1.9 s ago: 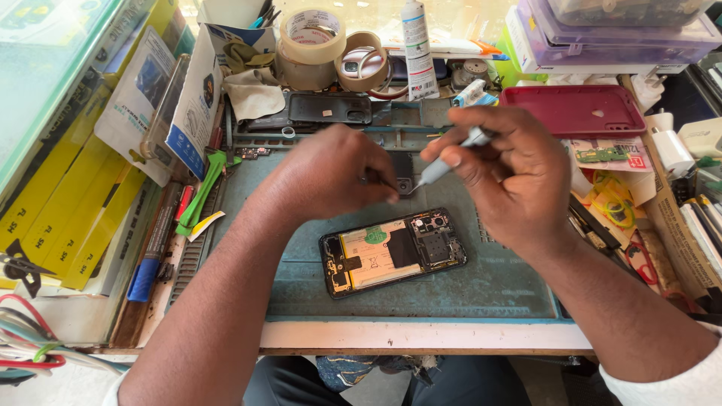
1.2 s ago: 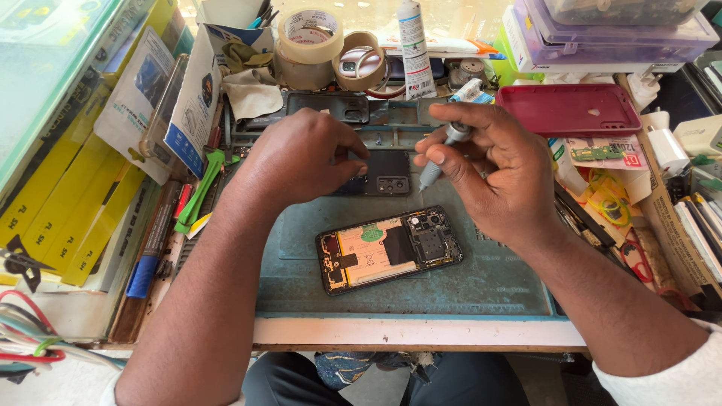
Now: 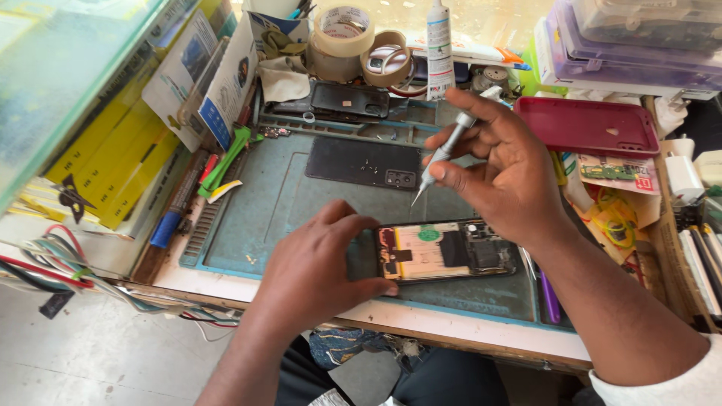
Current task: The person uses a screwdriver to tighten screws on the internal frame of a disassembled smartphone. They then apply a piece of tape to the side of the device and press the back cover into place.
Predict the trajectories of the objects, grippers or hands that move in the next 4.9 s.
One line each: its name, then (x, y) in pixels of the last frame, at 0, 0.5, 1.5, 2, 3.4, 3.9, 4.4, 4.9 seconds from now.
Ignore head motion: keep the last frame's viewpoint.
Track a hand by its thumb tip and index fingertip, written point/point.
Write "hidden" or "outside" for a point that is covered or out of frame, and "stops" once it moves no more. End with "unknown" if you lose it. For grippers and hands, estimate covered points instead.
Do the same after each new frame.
grey precision screwdriver: (448, 147) (425, 180) (421, 193) (416, 192) (417, 193) stops
left hand: (390, 291)/(376, 219) (405, 294)/(387, 224) (405, 298)/(385, 226) (405, 295)/(385, 222) (403, 296)/(382, 222) (404, 295)/(382, 223) (405, 295)/(383, 223) (391, 258)/(387, 231)
right hand: (437, 172)/(450, 96) (418, 202)/(413, 136) (408, 208)/(401, 169) (442, 202)/(393, 156) (428, 202)/(398, 158) (432, 204)/(404, 160) (425, 206)/(402, 133) (423, 210)/(413, 136)

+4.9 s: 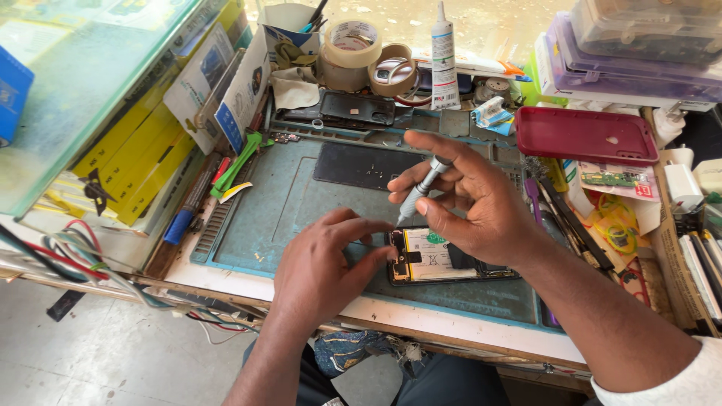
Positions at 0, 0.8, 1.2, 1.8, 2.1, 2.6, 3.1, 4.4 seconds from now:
grey precision screwdriver: (421, 189) (437, 158) (432, 167) (415, 188) (412, 192) (403, 197) (404, 195) (400, 201)
left hand: (392, 255)/(388, 229) (375, 168)/(369, 167) (348, 177)/(351, 170) (399, 298)/(378, 243) (399, 298)/(381, 242) (397, 290)/(381, 242) (398, 282)/(379, 240) (400, 291)/(378, 228)
right hand: (422, 208)/(412, 137) (430, 170)/(433, 111) (425, 181)/(425, 118) (412, 204)/(399, 146) (406, 206)/(394, 153) (386, 216)/(378, 167) (423, 201)/(379, 164) (397, 217)/(380, 165)

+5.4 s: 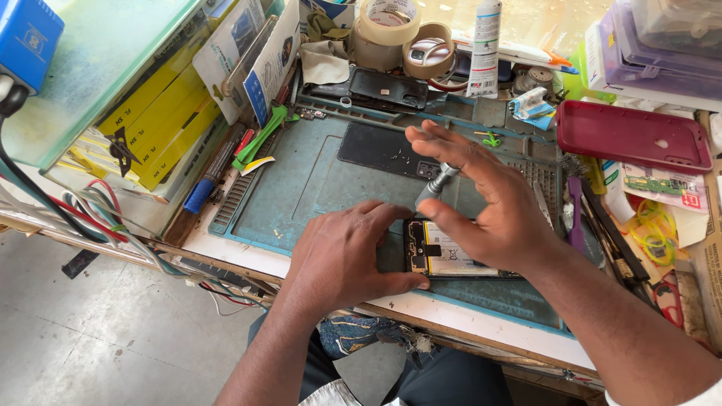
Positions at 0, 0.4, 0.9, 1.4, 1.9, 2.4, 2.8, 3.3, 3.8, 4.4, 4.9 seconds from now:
grey precision screwdriver: (434, 188) (434, 191) (429, 192) (437, 180) (466, 148) (473, 146) (440, 198) (436, 198) (436, 197) (434, 202) (425, 207)
left hand: (424, 288)/(403, 219) (424, 287)/(405, 220) (428, 298)/(406, 215) (414, 242)/(399, 206) (386, 209)/(385, 204) (393, 149)/(390, 142) (387, 230)/(382, 210) (395, 243)/(385, 225) (396, 244)/(384, 227) stops
right hand: (429, 205)/(418, 149) (455, 197)/(412, 155) (420, 216)/(415, 150) (435, 200)/(434, 124) (455, 164)/(472, 90) (460, 164)/(476, 89) (429, 217)/(419, 158) (429, 219)/(418, 160) (427, 220)/(417, 162) (426, 221)/(415, 167) (414, 235)/(404, 173)

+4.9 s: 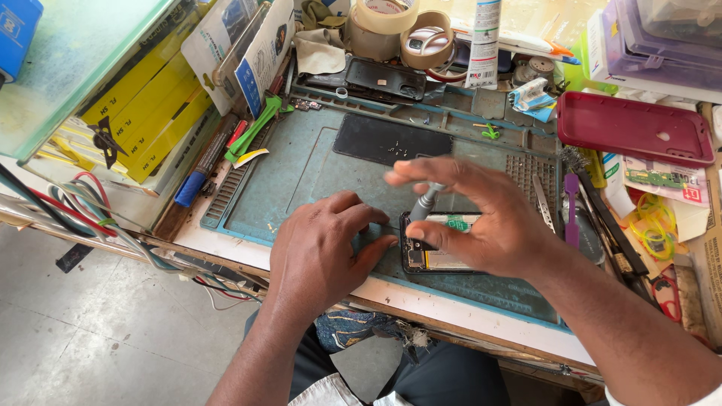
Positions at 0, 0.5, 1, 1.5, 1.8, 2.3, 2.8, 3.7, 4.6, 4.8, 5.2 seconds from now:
grey precision screwdriver: (424, 203) (430, 200) (430, 199) (432, 200) (432, 198) (431, 195) (430, 197) (434, 193) (477, 151) (474, 156) (446, 192)
left hand: (391, 240)/(379, 227) (393, 240)/(381, 226) (393, 240)/(381, 226) (395, 240)/(383, 226) (395, 239)/(382, 223) (395, 241)/(380, 226) (394, 241)/(381, 226) (394, 242)/(390, 223) (407, 159)/(398, 146) (394, 158)/(388, 145) (394, 242)/(391, 204)
right hand: (412, 232)/(402, 168) (452, 204)/(409, 154) (451, 205)/(407, 165) (437, 209)/(409, 166) (433, 207)/(409, 163) (438, 206)/(414, 152) (435, 215)/(412, 147) (433, 209)/(421, 144) (469, 166)/(478, 97) (466, 169)/(474, 102) (437, 211)/(431, 147)

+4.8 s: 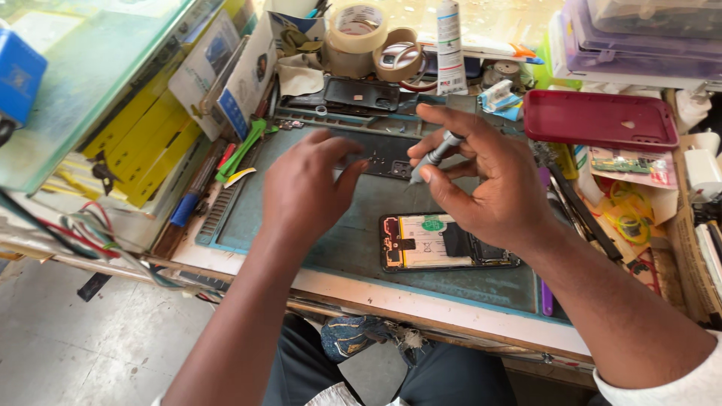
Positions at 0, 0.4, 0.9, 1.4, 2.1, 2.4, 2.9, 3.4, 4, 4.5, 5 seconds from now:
grey precision screwdriver: (433, 157) (410, 193) (399, 207) (398, 210) (391, 214) (399, 204) (392, 216) (391, 210) (398, 212) (391, 210) (399, 210)
left hand: (366, 165)/(360, 153) (370, 245)/(366, 209) (365, 246)/(371, 228) (361, 245)/(366, 226) (352, 231)/(357, 220) (362, 231)/(359, 227) (327, 196)/(318, 201) (310, 212)/(302, 203) (335, 211)/(327, 217) (340, 214)/(331, 220) (342, 215)/(332, 221)
right hand: (429, 170)/(425, 107) (405, 212)/(391, 151) (394, 226)/(376, 172) (382, 238)/(380, 191) (393, 231)/(363, 173) (389, 223)/(370, 162) (401, 233)/(361, 184) (389, 228)/(360, 182) (428, 214)/(369, 188) (395, 223)/(366, 180) (387, 237)/(366, 165)

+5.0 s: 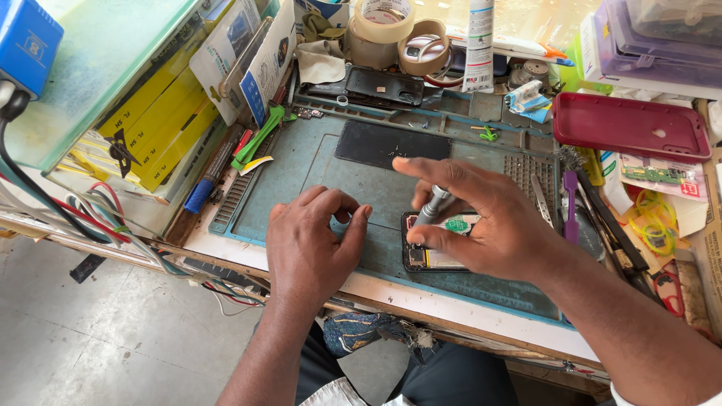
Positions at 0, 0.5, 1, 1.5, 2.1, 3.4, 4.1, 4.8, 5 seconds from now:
grey precision screwdriver: (430, 210) (439, 188) (451, 169) (490, 133) (484, 140) (431, 221) (425, 233) stops
left hand: (365, 212)/(354, 218) (366, 217)/(358, 214) (381, 230)/(381, 223) (399, 156)/(397, 151) (403, 171)/(406, 165) (394, 240)/(388, 216) (391, 243)/(384, 217) (399, 248)/(386, 219) (399, 245)/(384, 216)
right hand: (413, 237)/(400, 163) (438, 212)/(429, 127) (444, 187)/(454, 112) (476, 146)/(504, 73) (471, 152)/(491, 84) (418, 247)/(403, 189) (416, 262)/(396, 207) (415, 268)/(395, 211) (418, 249)/(393, 219)

